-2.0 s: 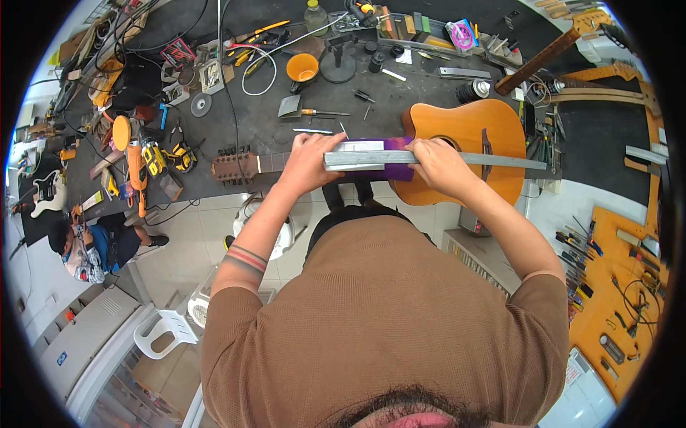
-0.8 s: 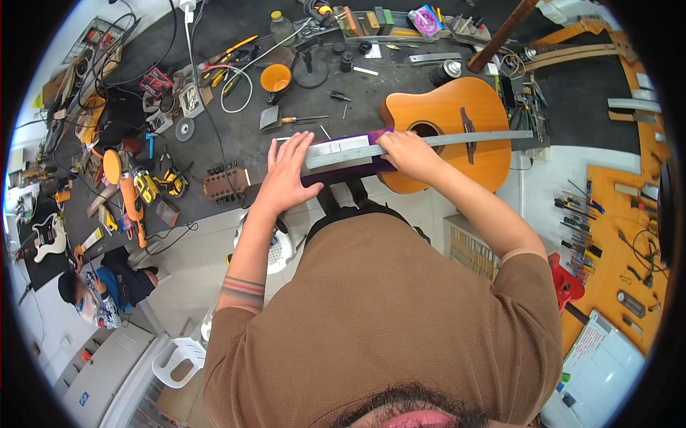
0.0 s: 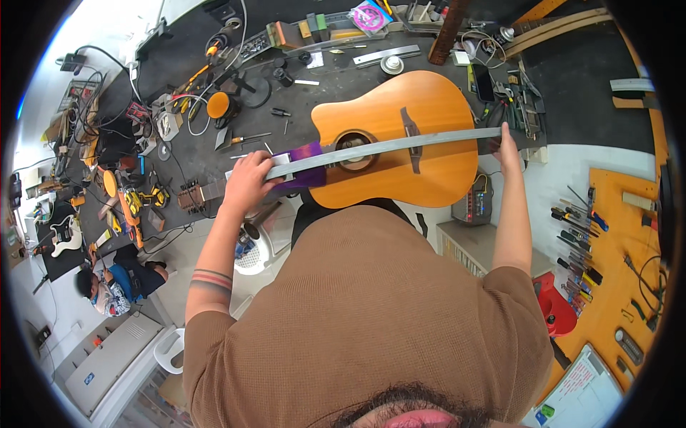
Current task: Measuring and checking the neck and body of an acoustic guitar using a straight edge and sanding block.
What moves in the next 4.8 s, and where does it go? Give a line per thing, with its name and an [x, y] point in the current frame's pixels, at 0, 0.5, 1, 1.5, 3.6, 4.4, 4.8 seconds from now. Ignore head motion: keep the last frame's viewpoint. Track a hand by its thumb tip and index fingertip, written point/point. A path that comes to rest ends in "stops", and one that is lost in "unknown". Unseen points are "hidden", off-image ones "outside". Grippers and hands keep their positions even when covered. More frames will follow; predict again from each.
long gray metal straight edge: [377, 148] [376, 148] [375, 150] [378, 150] [376, 146] [371, 139] [398, 134]
left hand: [278, 178]/[273, 163] [276, 177]/[272, 161] [270, 178]/[264, 163] [271, 178]/[264, 164] [266, 178]/[260, 165] [263, 185]/[256, 158] [364, 225]/[371, 197]
right hand: [506, 122]/[500, 129] [507, 121]/[490, 124] [505, 123]/[488, 127] [515, 126]/[491, 124] [501, 130]/[488, 131] [502, 174]/[495, 167] [396, 290]/[396, 286]

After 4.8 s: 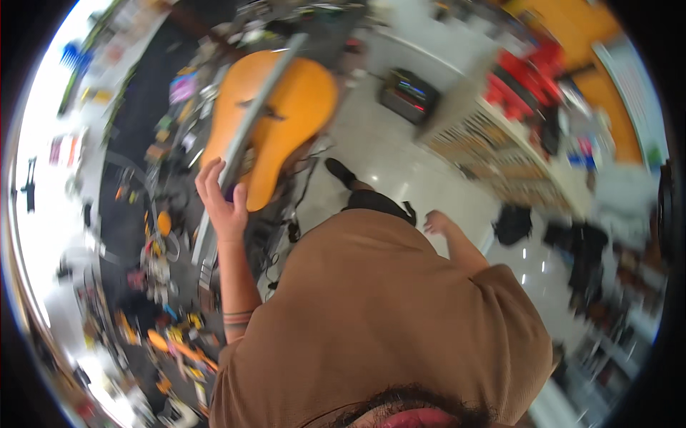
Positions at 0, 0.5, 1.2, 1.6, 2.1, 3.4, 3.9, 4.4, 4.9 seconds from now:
clear drawer with hammer and blue cord: [488, 160] [488, 160] [496, 184] [516, 192] stops
left hand: [248, 183]/[227, 164] [346, 215]/[344, 207] [436, 182]/[432, 175] [415, 192]/[409, 187] [417, 183]/[411, 176] [414, 204]/[408, 199] [406, 207]/[400, 202] [410, 206]/[404, 201] [412, 203]/[407, 198]
right hand: [425, 216]/[423, 214] [474, 207]/[471, 207] [504, 204]/[505, 199] [502, 218]/[501, 211] [503, 228]/[500, 224] [507, 221]/[503, 217] [503, 221]/[498, 214] [499, 222]/[494, 215] [501, 225]/[495, 219]

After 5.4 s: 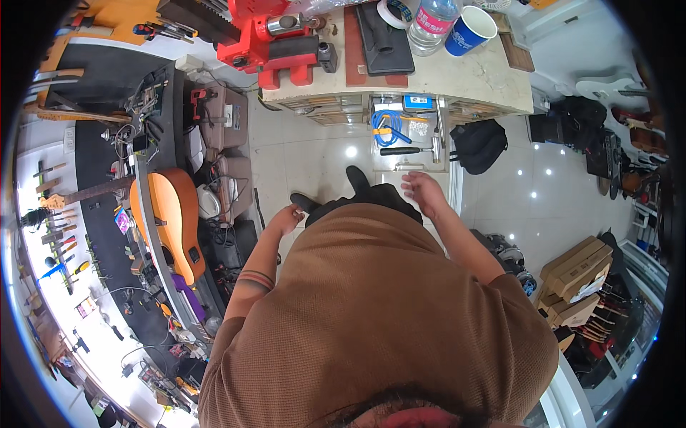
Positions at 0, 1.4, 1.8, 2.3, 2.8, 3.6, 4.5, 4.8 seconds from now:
clear drawer with hammer and blue cord: [408, 134] [413, 110] hidden hidden hidden hidden [413, 99] hidden
clear drawer with wooden blocks and metal tools: hidden hidden [418, 141] [422, 136] [422, 136] [363, 132] [402, 116] [409, 137]
small wooden sanding block: hidden hidden [434, 157] [434, 157] [411, 163] [306, 185] [292, 192] [326, 183]
left hand: [303, 213]/[301, 208] [308, 212]/[305, 206] [308, 199]/[305, 194] [336, 189]/[330, 190] [406, 169]/[412, 150] [302, 188]/[296, 176] [298, 192]/[292, 184] [330, 187]/[327, 176]
right hand: [412, 177]/[407, 172] [413, 126]/[414, 118] [411, 180]/[411, 175] [432, 160]/[445, 146] [415, 175]/[422, 160] [367, 138]/[359, 132] [418, 116]/[416, 111] [422, 163]/[419, 163]

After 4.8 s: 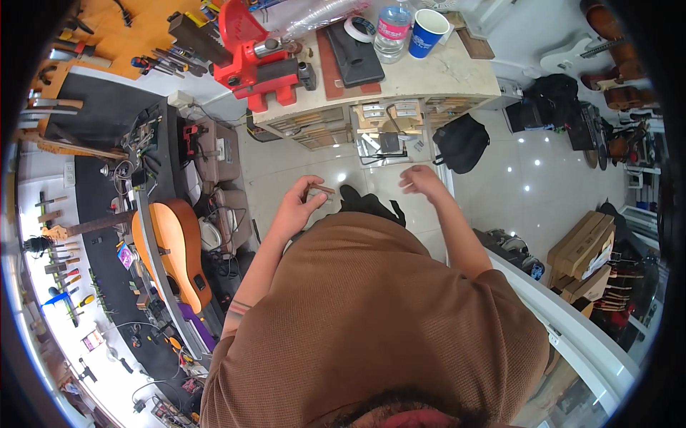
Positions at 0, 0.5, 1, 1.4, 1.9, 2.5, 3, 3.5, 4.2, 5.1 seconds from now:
small wooden sanding block: [320, 192] [329, 210] [339, 147] [248, 214] [237, 371] [276, 393] hidden hidden [263, 376] [320, 338]
curved brass plate: hidden [413, 127] [374, 114] [215, 193] [205, 374] [247, 400] [254, 391] [251, 389] [252, 377] [293, 308]
left hand: [325, 193]/[320, 185] [340, 184]/[342, 190] [350, 140]/[351, 132] [212, 184]/[235, 172] [198, 373]/[205, 358] [244, 395]/[242, 391] [252, 375]/[235, 382] [253, 379]/[234, 388] [253, 372]/[241, 374] [333, 323]/[323, 321]
right hand: [408, 164]/[405, 165] [421, 121]/[424, 121] [402, 96]/[401, 96] [250, 157]/[242, 156] [203, 352]/[200, 351] [236, 383]/[231, 380] [242, 370]/[227, 374] [237, 367]/[218, 380] [252, 371]/[240, 378] [369, 186]/[368, 179]

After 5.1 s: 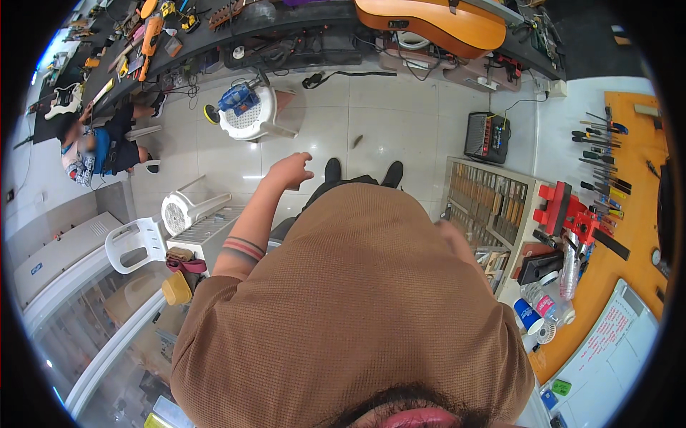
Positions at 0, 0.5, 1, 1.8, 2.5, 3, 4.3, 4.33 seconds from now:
small wooden sanding block: [315, 177] [306, 181] [329, 186] [311, 166] [395, 259] [412, 274] [427, 256] [428, 257]
curved brass plate: [357, 141] [357, 141] [332, 137] [299, 108] [465, 284] [452, 306] [495, 304] [494, 304]
left hand: [308, 175]/[305, 158] [318, 160]/[315, 156] [318, 174]/[323, 174] [313, 136]/[318, 141] [428, 251]/[419, 252] [436, 280]/[427, 277] [442, 251]/[444, 243] [443, 252]/[445, 244]
right hand: [429, 223]/[431, 221] [406, 176]/[401, 170] [350, 151]/[348, 150] [322, 117]/[322, 115] [479, 237]/[467, 232] [448, 283]/[443, 277] [478, 281]/[486, 280] [478, 281]/[486, 280]

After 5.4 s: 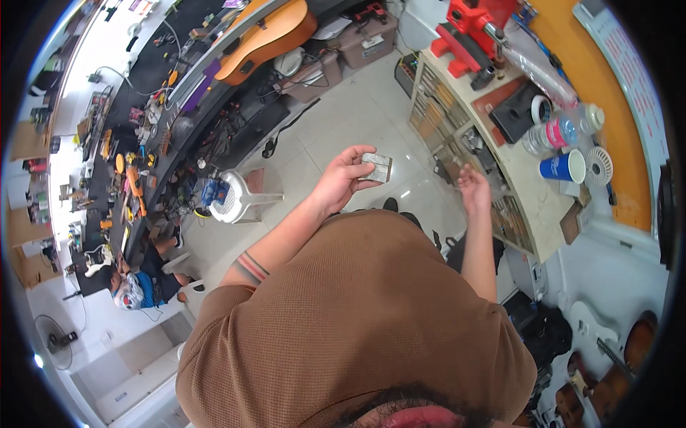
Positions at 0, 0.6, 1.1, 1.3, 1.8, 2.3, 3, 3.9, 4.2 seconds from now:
long gray metal straight edge: [222, 45] [222, 45] [222, 45] [232, 35] [250, 43] [248, 40] [249, 39] [240, 44] [243, 48]
small wooden sanding block: [375, 168] [343, 112] [319, 52] [318, 18] [307, 4] [306, 3] [306, 1] [316, 2] outside
left hand: [371, 161]/[375, 147] [343, 116]/[341, 100] [278, 45]/[282, 36] [264, 15]/[264, 2] [283, 11]/[279, 6] [280, 6]/[275, 4] [279, 6]/[275, 3] [258, 15]/[253, 5] [201, 70]/[196, 59]
right hand: [471, 168]/[466, 163] [356, 101]/[354, 113] [317, 53]/[325, 45] [314, 22]/[325, 9] [307, 10]/outside [302, 10]/outside [297, 5]/outside outside outside

